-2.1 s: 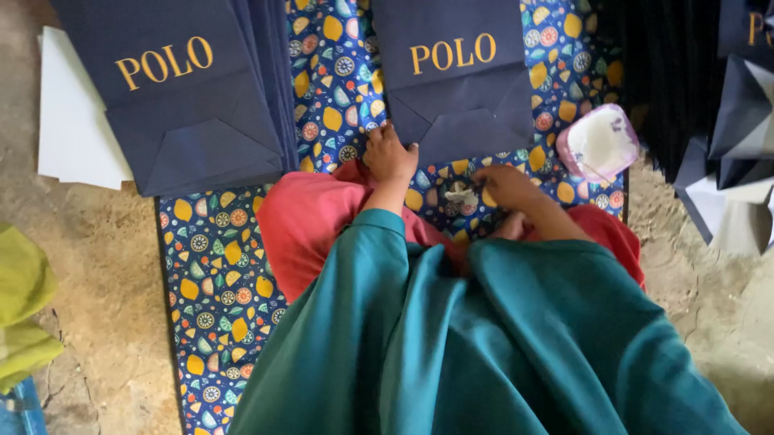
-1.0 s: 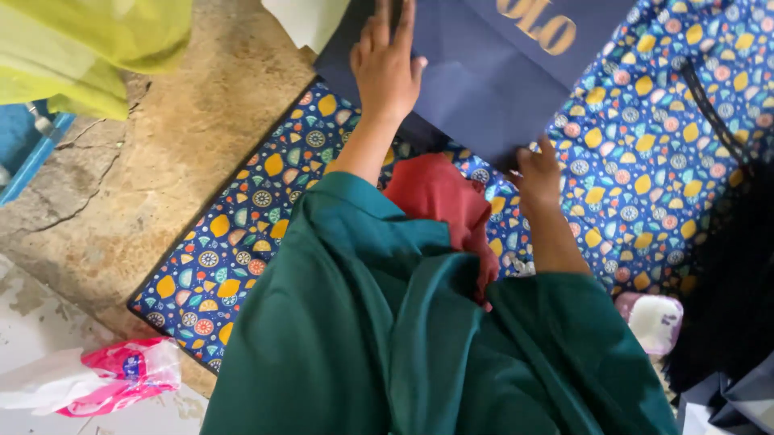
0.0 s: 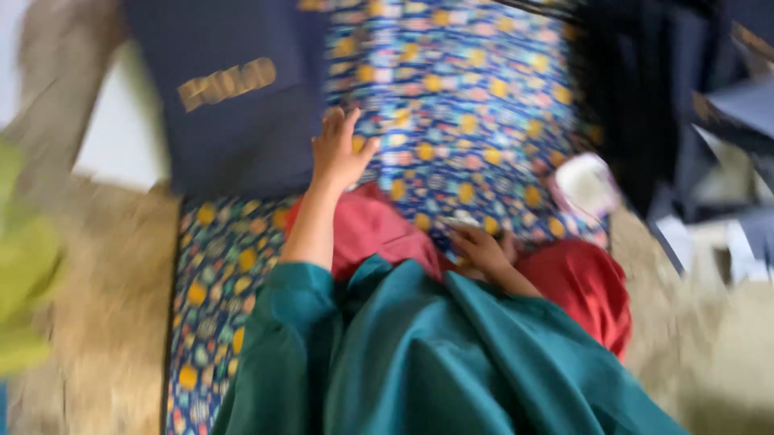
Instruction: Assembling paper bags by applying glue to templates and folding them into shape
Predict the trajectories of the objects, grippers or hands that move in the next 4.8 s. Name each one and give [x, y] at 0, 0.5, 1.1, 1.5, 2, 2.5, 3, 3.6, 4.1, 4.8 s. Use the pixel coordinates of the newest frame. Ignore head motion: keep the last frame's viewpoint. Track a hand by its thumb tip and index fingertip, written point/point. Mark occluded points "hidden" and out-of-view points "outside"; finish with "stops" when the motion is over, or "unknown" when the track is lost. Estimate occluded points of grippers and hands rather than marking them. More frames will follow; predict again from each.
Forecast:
navy POLO paper bag with open bottom flaps: [740, 79] [740, 79] [740, 79] outside outside [574, 103] [461, 151] [463, 160] [468, 155] [468, 139]
left hand: [376, 142]/[356, 110] [494, 227]/[496, 197] [530, 207]/[534, 191] [638, 139]/[633, 128] [671, 177]/[652, 159] [482, 178]/[476, 155] [420, 199]/[398, 167] [430, 211]/[427, 188] [437, 206]/[435, 197] [447, 202]/[446, 147]
right hand: [453, 238]/[452, 226] [541, 234]/[537, 218] [708, 91]/[725, 61] [697, 104]/[683, 112] [686, 181]/[692, 178] [585, 215]/[608, 194] [485, 248]/[488, 229] [484, 252]/[483, 232] [497, 234]/[499, 215] [493, 197]/[504, 179]

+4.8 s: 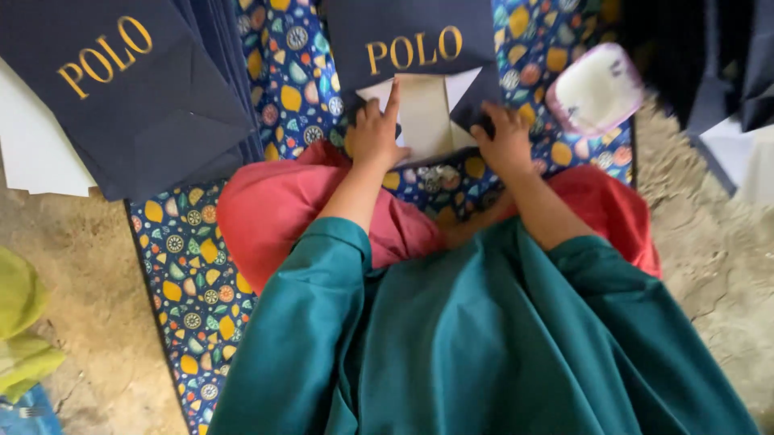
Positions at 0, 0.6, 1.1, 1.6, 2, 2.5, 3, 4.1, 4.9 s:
navy POLO paper bag with open bottom flaps: [416, 66] [422, 86] [420, 95] [421, 92] [414, 90] [411, 102] [421, 102] [426, 107] [430, 98]
left hand: [412, 152]/[395, 81] [400, 133]/[388, 71] [357, 127]/[364, 69] [356, 127]/[358, 118] [410, 156]/[443, 122] [421, 168]/[423, 162] [419, 167]/[422, 152] [419, 159]/[421, 144] [430, 168]/[419, 141]
right hand: [474, 130]/[484, 104] [453, 158]/[469, 109] [451, 153]/[469, 103] [444, 159]/[447, 110] [441, 156]/[447, 105] [450, 135]/[453, 107] [558, 116]/[543, 100] [453, 156]/[452, 131] [524, 120]/[523, 113]

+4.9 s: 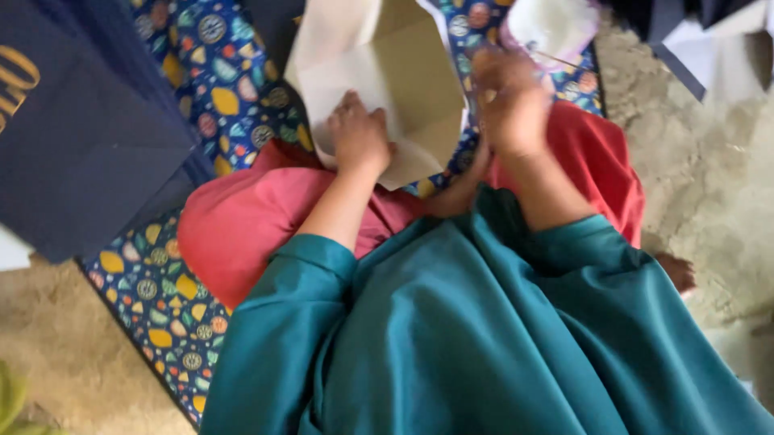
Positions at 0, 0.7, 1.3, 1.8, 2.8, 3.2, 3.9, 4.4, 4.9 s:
thin glue applicator stick: [554, 57] [555, 51] [567, 32] [403, 75] [338, 89] [345, 110] [360, 114] [388, 74] [407, 102]
left hand: [396, 146]/[377, 119] [399, 145]/[380, 125] [385, 149]/[381, 137] [389, 153]/[381, 130] [400, 153]/[383, 129] [405, 148]/[391, 140] [401, 151]/[390, 122] [397, 158]/[392, 138] [392, 161]/[391, 134]
right hand: [483, 73]/[481, 66] [581, 63]/[590, 39] [594, 33]/[594, 36] [429, 66]/[428, 58] [339, 86]/[332, 84] [338, 97]/[336, 96] [369, 107]/[360, 105] [397, 87]/[380, 81] [410, 96]/[404, 93]

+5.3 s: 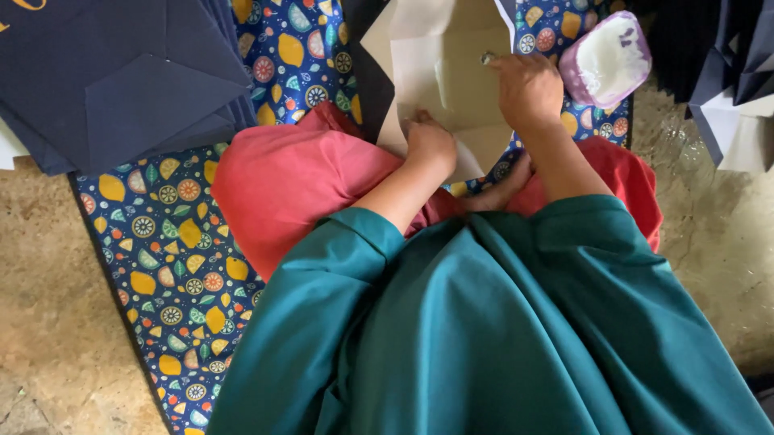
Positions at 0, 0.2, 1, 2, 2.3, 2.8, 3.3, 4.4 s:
navy POLO paper bag with open bottom flaps: [435, 66] [437, 66] [436, 60] [435, 51] [437, 43] [438, 32] [439, 31] [443, 35]
thin glue applicator stick: [498, 63] [497, 68] [500, 54] [639, 45] [655, 72] [631, 82] [608, 89] [603, 87]
left hand: [440, 149]/[436, 126] [441, 146]/[436, 123] [441, 155]/[436, 120] [441, 138]/[436, 119] [448, 150]/[433, 119] [445, 156]/[433, 116] [448, 157]/[434, 121] [412, 107]/[410, 67]
right hand: [513, 72]/[491, 64] [510, 92]/[496, 90] [506, 67]/[488, 65] [678, 71]/[677, 58] [678, 93]/[679, 86] [635, 84]/[634, 73] [606, 99]/[609, 74] [494, 67]/[485, 43]

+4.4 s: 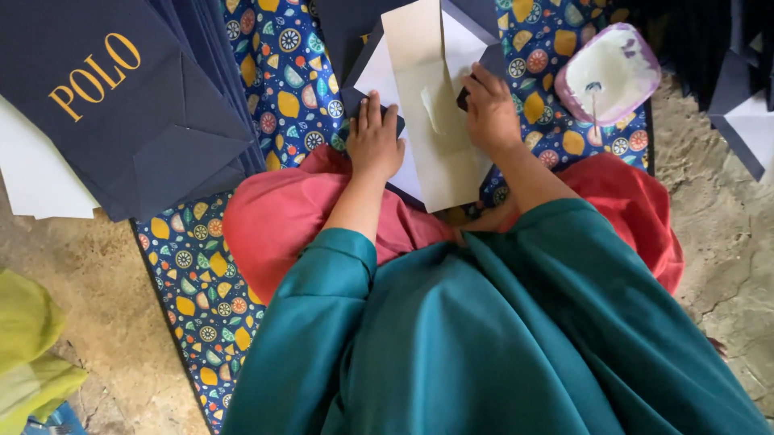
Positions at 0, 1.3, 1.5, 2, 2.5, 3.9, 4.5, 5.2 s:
left hand: [401, 142]/[394, 107] [408, 140]/[397, 84] stops

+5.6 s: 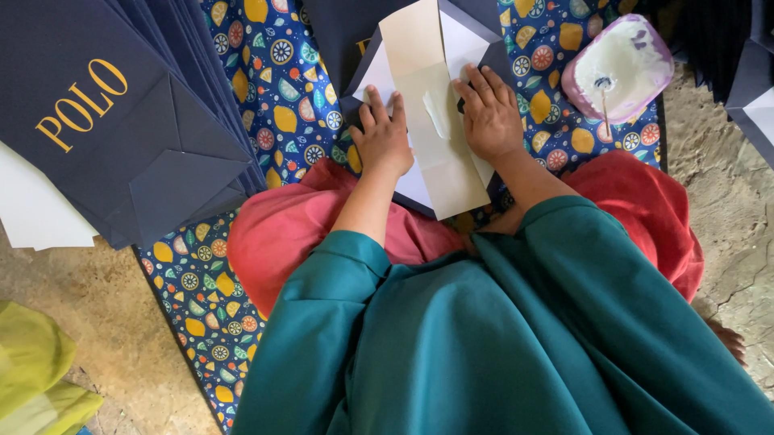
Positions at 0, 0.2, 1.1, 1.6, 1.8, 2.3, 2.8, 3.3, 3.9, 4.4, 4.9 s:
thin glue applicator stick: [606, 108] [606, 108] [606, 108] [606, 108] [606, 108] [606, 108] [606, 108] [606, 108] [606, 108] [598, 89] [583, 103]
right hand: [468, 106]/[456, 81] [469, 106]/[457, 80] [469, 104]/[457, 81] [468, 104]/[457, 81] [469, 105]/[457, 80] [470, 103]/[458, 81] [474, 102]/[468, 76] [569, 84]/[578, 73] [608, 123]/[610, 97] [615, 99]/[608, 97] [591, 109]/[586, 112]

